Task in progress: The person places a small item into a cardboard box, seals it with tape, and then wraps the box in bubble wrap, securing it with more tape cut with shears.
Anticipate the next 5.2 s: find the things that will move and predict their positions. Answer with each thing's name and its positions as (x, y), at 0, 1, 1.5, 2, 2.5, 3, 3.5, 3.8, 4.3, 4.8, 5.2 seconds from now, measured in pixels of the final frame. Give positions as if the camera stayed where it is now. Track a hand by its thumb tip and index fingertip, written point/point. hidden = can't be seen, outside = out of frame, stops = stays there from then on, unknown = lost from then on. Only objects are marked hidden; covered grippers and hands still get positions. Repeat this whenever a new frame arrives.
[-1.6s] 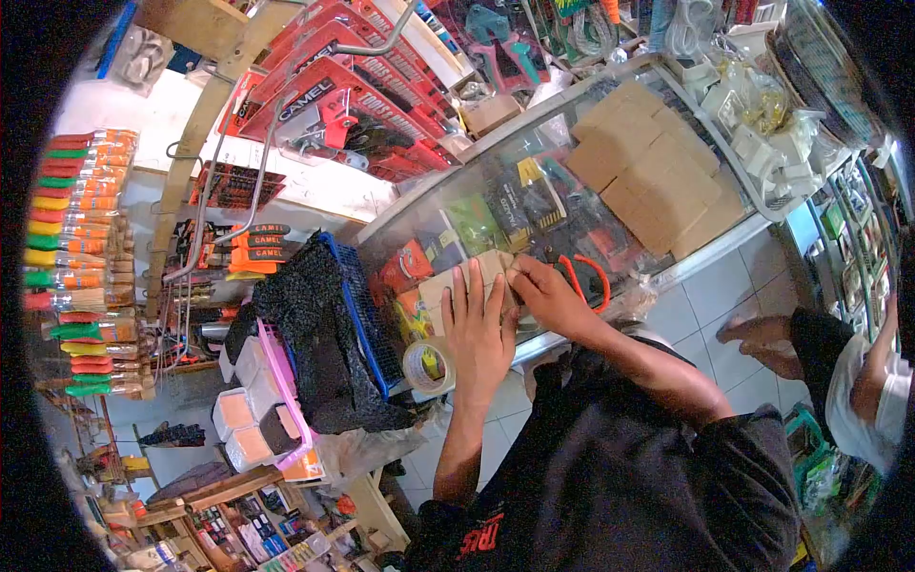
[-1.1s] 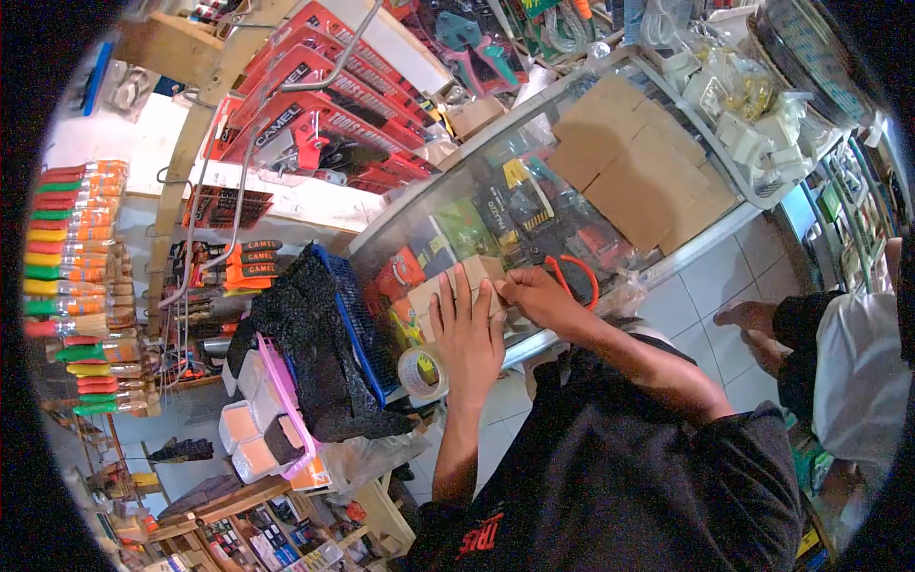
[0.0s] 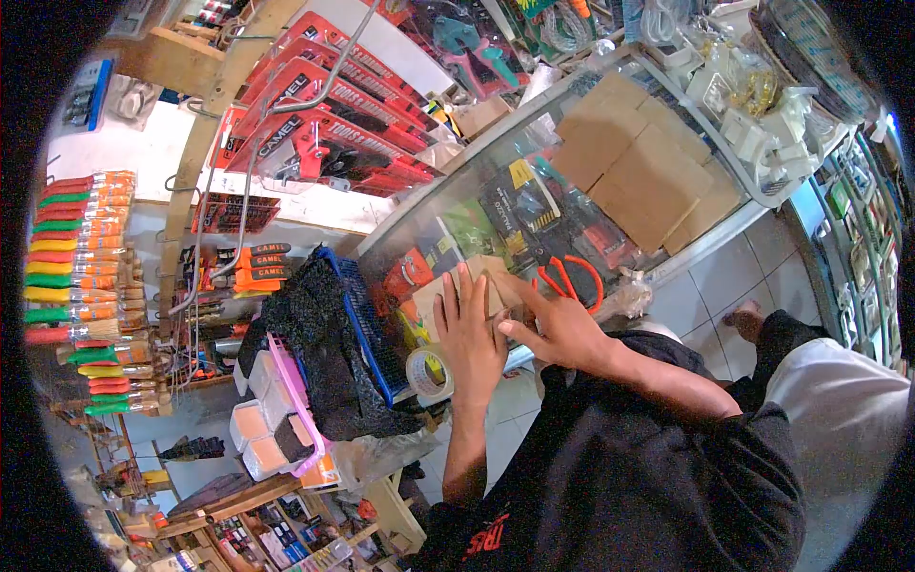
roll of clear tape: (430, 372) (430, 372) (433, 370) (435, 369) (497, 388) (550, 392) (556, 409) (559, 413) (563, 413) (566, 415) (571, 414)
orange-handled shears: (563, 276) (563, 276) (563, 276) (563, 276) (563, 276) (563, 276) (563, 276) (563, 276) (563, 276) (551, 283) (581, 257)
left hand: (504, 312)/(485, 280) (501, 318)/(483, 283) (470, 296)/(444, 261) (461, 370)/(440, 371) (519, 416)/(508, 400) (535, 366)/(534, 352) (539, 377)/(536, 371) (538, 380)/(535, 376) (553, 377)/(544, 371) (546, 361)/(552, 373) (556, 360)/(557, 366)
right hand: (506, 328)/(507, 274) (505, 329)/(510, 284) (570, 315)/(569, 291) (573, 309)/(571, 287) (516, 423)/(505, 389) (557, 411)/(574, 405) (555, 438)/(567, 422) (558, 434)/(567, 425) (576, 410)/(595, 396) (548, 285)/(555, 257) (591, 263)/(582, 222)

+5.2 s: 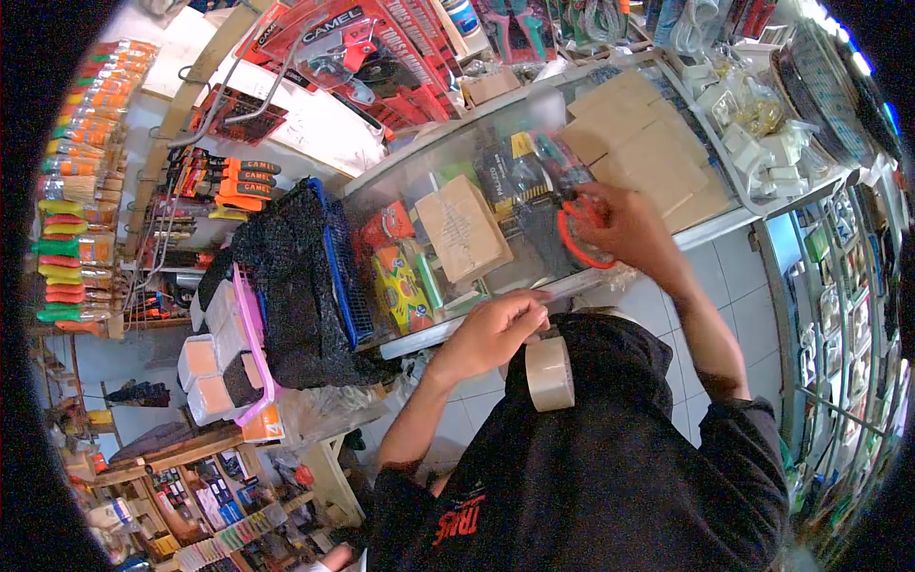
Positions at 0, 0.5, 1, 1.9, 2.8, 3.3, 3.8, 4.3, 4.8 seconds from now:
roll of clear tape: (549, 373) (555, 369) (552, 371) (551, 373) (559, 370) (557, 348) (413, 306) (398, 312) (398, 312)
orange-handled shears: (578, 220) (677, 338) (641, 336) (634, 338) (667, 281) (578, 252) (539, 253) (547, 242) (547, 242)
left hand: (542, 314)/(539, 323) (561, 322)/(551, 317) (554, 321)/(549, 316) (555, 326)/(547, 322) (564, 310)/(557, 295) (579, 382)/(537, 291) (433, 315)/(369, 265) (432, 384)/(430, 287) (451, 388)/(474, 304)
right hand: (586, 228)/(583, 189) (659, 369)/(645, 312) (627, 375)/(622, 317) (620, 380)/(614, 323) (652, 329)/(655, 261) (573, 253)/(591, 224) (533, 244)/(546, 216) (499, 276)/(499, 253) (490, 315)/(494, 297)

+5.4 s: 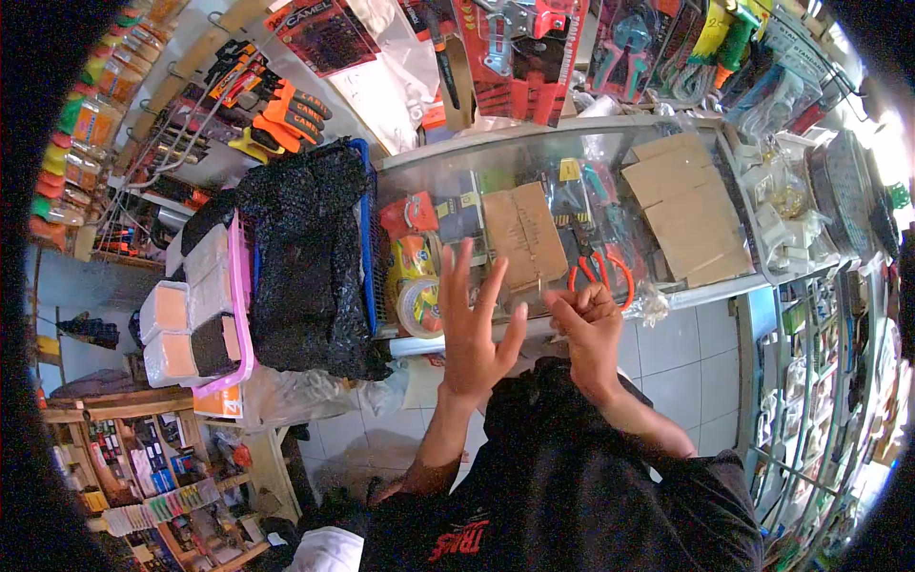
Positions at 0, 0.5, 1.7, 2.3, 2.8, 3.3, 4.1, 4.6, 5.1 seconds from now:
flattened cardboard sheet: (686, 209) (686, 209) (686, 209) (686, 209) (686, 209) (686, 209) (679, 203) (666, 194) (677, 196)
left hand: (522, 306)/(506, 258) (518, 307)/(533, 268) (542, 286)/(536, 276) (543, 286)/(533, 280) (542, 285)/(536, 280) (541, 284)/(534, 281) (533, 279)/(525, 284) (534, 276)/(525, 282) (540, 278)/(525, 283)
right hand: (551, 298)/(574, 303) (549, 290)/(563, 293) (542, 317)/(557, 318) (540, 319)/(555, 314) (543, 322)/(555, 316) (547, 327)/(556, 320) (689, 230)/(743, 214) (694, 232)/(713, 212) (708, 234)/(722, 224)

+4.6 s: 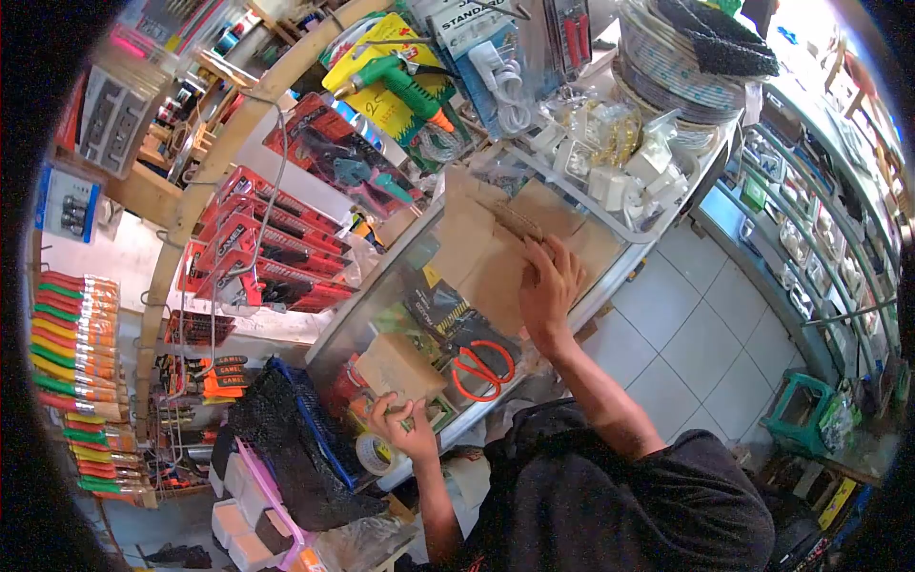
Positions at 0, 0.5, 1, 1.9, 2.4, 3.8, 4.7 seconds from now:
flattened cardboard sheet: (493, 250) (490, 254) (536, 257) (534, 236) stops
black bubble wrap sheet: (289, 450) (289, 450) (289, 450) (289, 450) (289, 450) (299, 462) (246, 478)
left hand: (420, 398)/(410, 410) (421, 400)/(410, 411) (422, 400)/(412, 409) (422, 387)/(379, 389) (420, 400)/(378, 395) (320, 473)/(306, 467) (257, 523)/(259, 522)
right hand: (530, 268)/(529, 240) (523, 274)/(527, 258) (581, 264)/(591, 258) (496, 340)/(489, 318) (480, 373)/(472, 352) (411, 469)/(399, 438) (318, 472)/(304, 452)

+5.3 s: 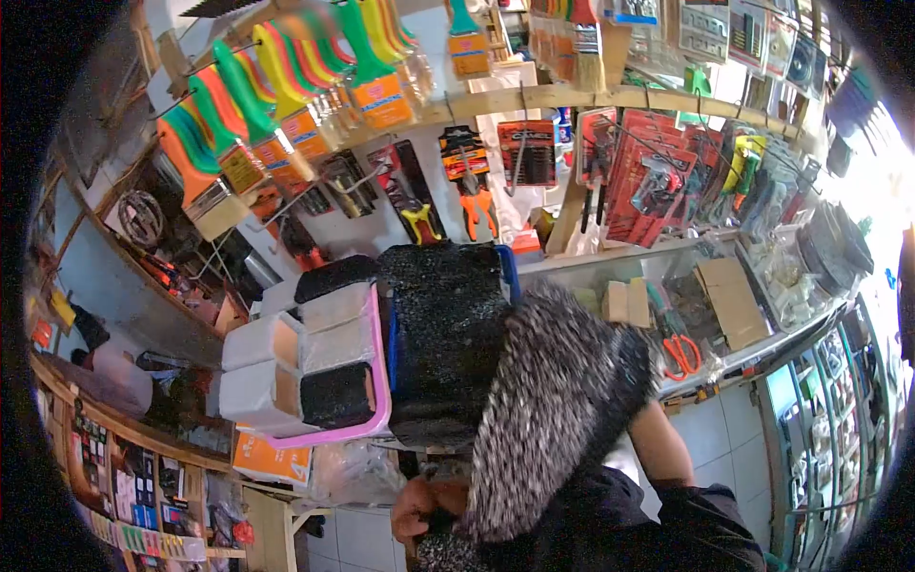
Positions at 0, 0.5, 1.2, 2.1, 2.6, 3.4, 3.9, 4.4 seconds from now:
small cardboard box: (626, 303) (626, 303) (626, 303) (626, 303) (627, 310) (635, 330) (651, 360) (652, 318)
black bubble wrap sheet: (550, 408) (642, 443) (709, 399) (736, 347) (666, 332) (634, 338) (625, 308) (643, 328)
left hand: (432, 485)/(439, 443) (552, 440)/(561, 426) (615, 412)/(627, 402) (674, 370)/(670, 356) (644, 338)/(606, 314) (650, 362)/(607, 338) (663, 398)/(629, 369) (655, 361)/(625, 307)
right hand: (546, 371)/(540, 326) (730, 416)/(723, 397) (785, 339)/(772, 337) (753, 311)/(745, 302) (638, 256)/(628, 253) (572, 285)/(560, 278) (606, 310)/(605, 285) (642, 298)/(635, 282)

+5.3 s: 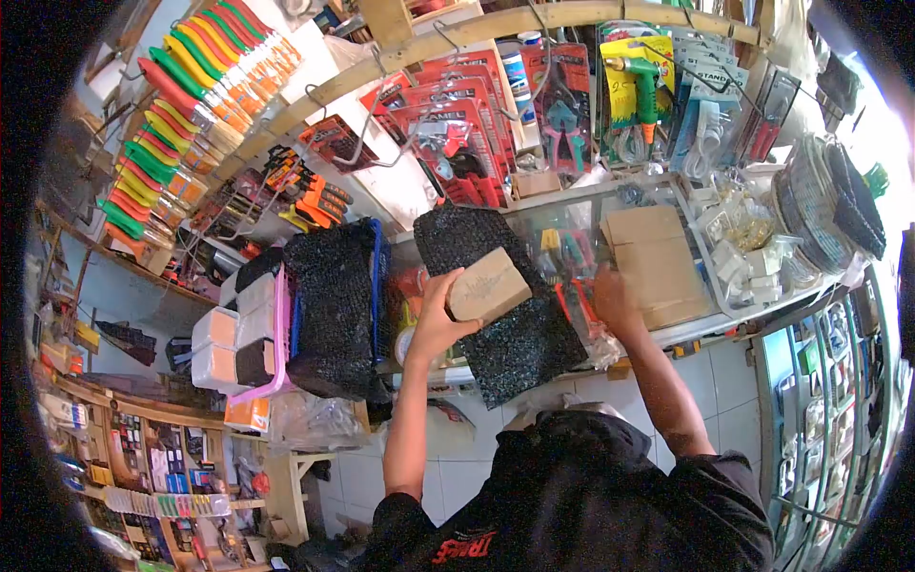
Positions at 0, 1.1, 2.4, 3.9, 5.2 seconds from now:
small cardboard box: (488, 287) (496, 319) (488, 317) (503, 318) hidden
black bubble wrap sheet: (500, 315) (490, 287) stops
left hand: (479, 324)/(462, 271) (484, 349)/(483, 291) (467, 325)/(455, 335) (501, 368)/(499, 330) (497, 327)/(505, 296)
right hand: (585, 283)/(597, 272) (533, 400)/(511, 387) (514, 319)/(522, 314) (536, 317)/(547, 313) (513, 355)/(478, 280)

